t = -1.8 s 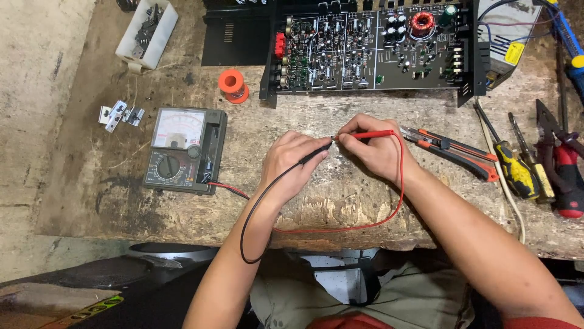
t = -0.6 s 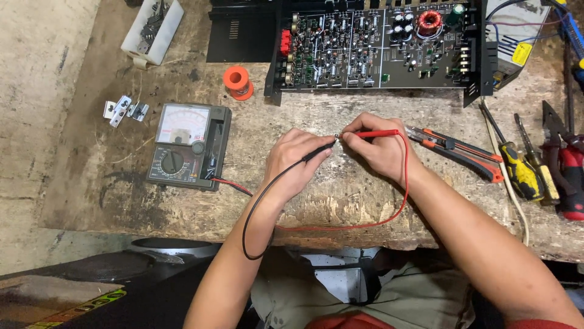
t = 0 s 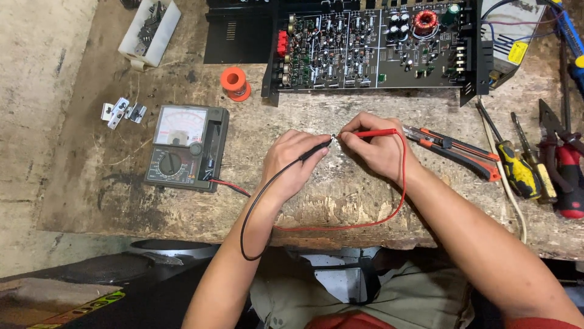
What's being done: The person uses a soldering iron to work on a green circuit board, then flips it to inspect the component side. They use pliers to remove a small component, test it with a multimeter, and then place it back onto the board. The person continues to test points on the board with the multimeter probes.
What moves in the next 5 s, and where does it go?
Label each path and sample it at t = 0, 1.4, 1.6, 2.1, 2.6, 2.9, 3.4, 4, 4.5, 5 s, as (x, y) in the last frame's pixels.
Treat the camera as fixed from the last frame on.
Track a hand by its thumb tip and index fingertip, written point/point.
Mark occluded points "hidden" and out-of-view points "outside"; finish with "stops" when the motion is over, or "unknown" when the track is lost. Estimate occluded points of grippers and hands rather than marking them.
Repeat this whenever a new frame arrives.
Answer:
black multimeter probe: (316, 150) (309, 150) (296, 143) (311, 154) (285, 183) (279, 265) hidden hidden hidden hidden
red multimeter probe: (375, 133) (384, 132) (373, 129) (351, 152) (351, 179) (329, 276) hidden hidden hidden hidden
small electronic component: (335, 136) (345, 127) hidden hidden hidden hidden (359, 119) (367, 120) hidden hidden
orange and black utility knife: (456, 154) (456, 154) (456, 154) (456, 154) (456, 154) (456, 154) (456, 154) (456, 154) (441, 148) (423, 80)
left hand: (325, 150)/(329, 140) (321, 147)/(328, 138) (310, 139)/(313, 129) (320, 148)/(322, 143) (303, 171)/(307, 169) (304, 251)/(317, 246) (345, 138)/(346, 123) (367, 126)/(368, 118) (339, 103)/(347, 99) (344, 68)/(346, 59)
right hand: (342, 135)/(340, 133) (349, 127)/(346, 122) (355, 124)/(349, 110) (332, 157)/(322, 142) (336, 133)/(330, 126) (334, 136)/(333, 131) (363, 121)/(359, 114) (369, 122)/(372, 112) (439, 162)/(441, 136) (396, 89)/(411, 63)

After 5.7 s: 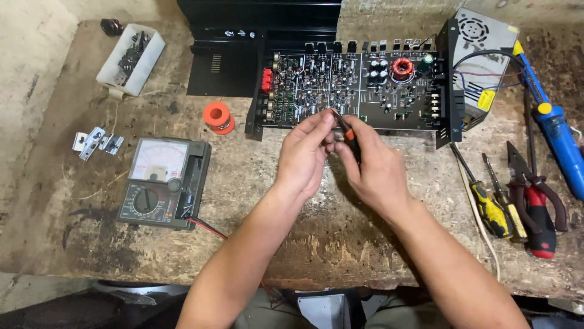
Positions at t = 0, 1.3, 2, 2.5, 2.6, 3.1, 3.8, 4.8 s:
small electronic component: (330, 111) (329, 116) (336, 116) (336, 114) (337, 115) (356, 130) hidden hidden
orange and black utility knife: (352, 144) hidden hidden (358, 147) (360, 147) (514, 155) (518, 114) (518, 114)
green circuit board with black end plates: (354, 90) (354, 90) (354, 90) (354, 90) (354, 90) (354, 90) (354, 90) (366, 73)
left hand: (331, 118)/(334, 112) (327, 120)/(332, 114) (332, 122)/(336, 116) (333, 121)/(337, 115) (334, 122)/(338, 116) (347, 136)/(351, 126) (351, 135)/(349, 120) (263, 110)/(249, 68)
right hand: (338, 147)/(343, 122) (361, 130)/(360, 109) (360, 131)/(359, 111) (346, 143)/(343, 124) (351, 142)/(347, 122) (529, 115)/(559, 100) (414, 136)/(411, 131) (521, 104)/(517, 99)

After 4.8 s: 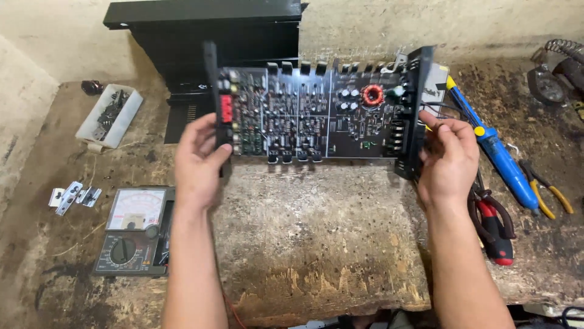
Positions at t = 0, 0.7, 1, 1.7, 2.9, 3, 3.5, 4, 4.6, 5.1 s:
green circuit board with black end plates: (316, 111) (289, 134) (285, 135) (286, 136) (290, 136) (289, 136) (288, 137) (288, 137) (291, 134) (294, 136)
left hand: (229, 150)/(213, 115) (209, 127)/(203, 122) (205, 127)/(205, 129) (206, 128)/(205, 127) (208, 126)/(209, 126) (208, 126)/(209, 126) (209, 126)/(209, 126) (210, 126)/(207, 126) (217, 122)/(201, 126) (179, 129)/(185, 127)
right hand: (443, 128)/(439, 124) (427, 131)/(425, 130) (401, 135)/(401, 124) (373, 143)/(372, 135) (347, 143)/(347, 139) (347, 143)/(348, 139) (344, 145)/(344, 142) (353, 142)/(353, 140) (343, 144)/(341, 141) (412, 129)/(412, 129)

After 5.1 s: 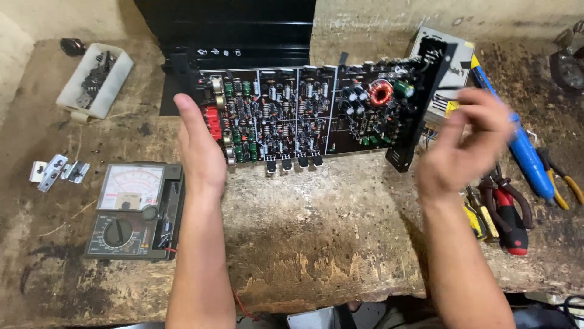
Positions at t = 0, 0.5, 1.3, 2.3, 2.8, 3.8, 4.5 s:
green circuit board with black end plates: (310, 112) (334, 142) (324, 178) stops
left hand: (180, 98)/(183, 97) (114, 180)/(210, 170) (236, 141)/(235, 119) (230, 138)/(237, 135) (231, 137)/(238, 134) (229, 138)/(236, 135) outside
right hand: (453, 110)/(454, 110) (538, 135)/(534, 133) (441, 198)/(446, 192) (360, 153)/(360, 150) (360, 153)/(359, 151) (357, 153)/(357, 152) outside

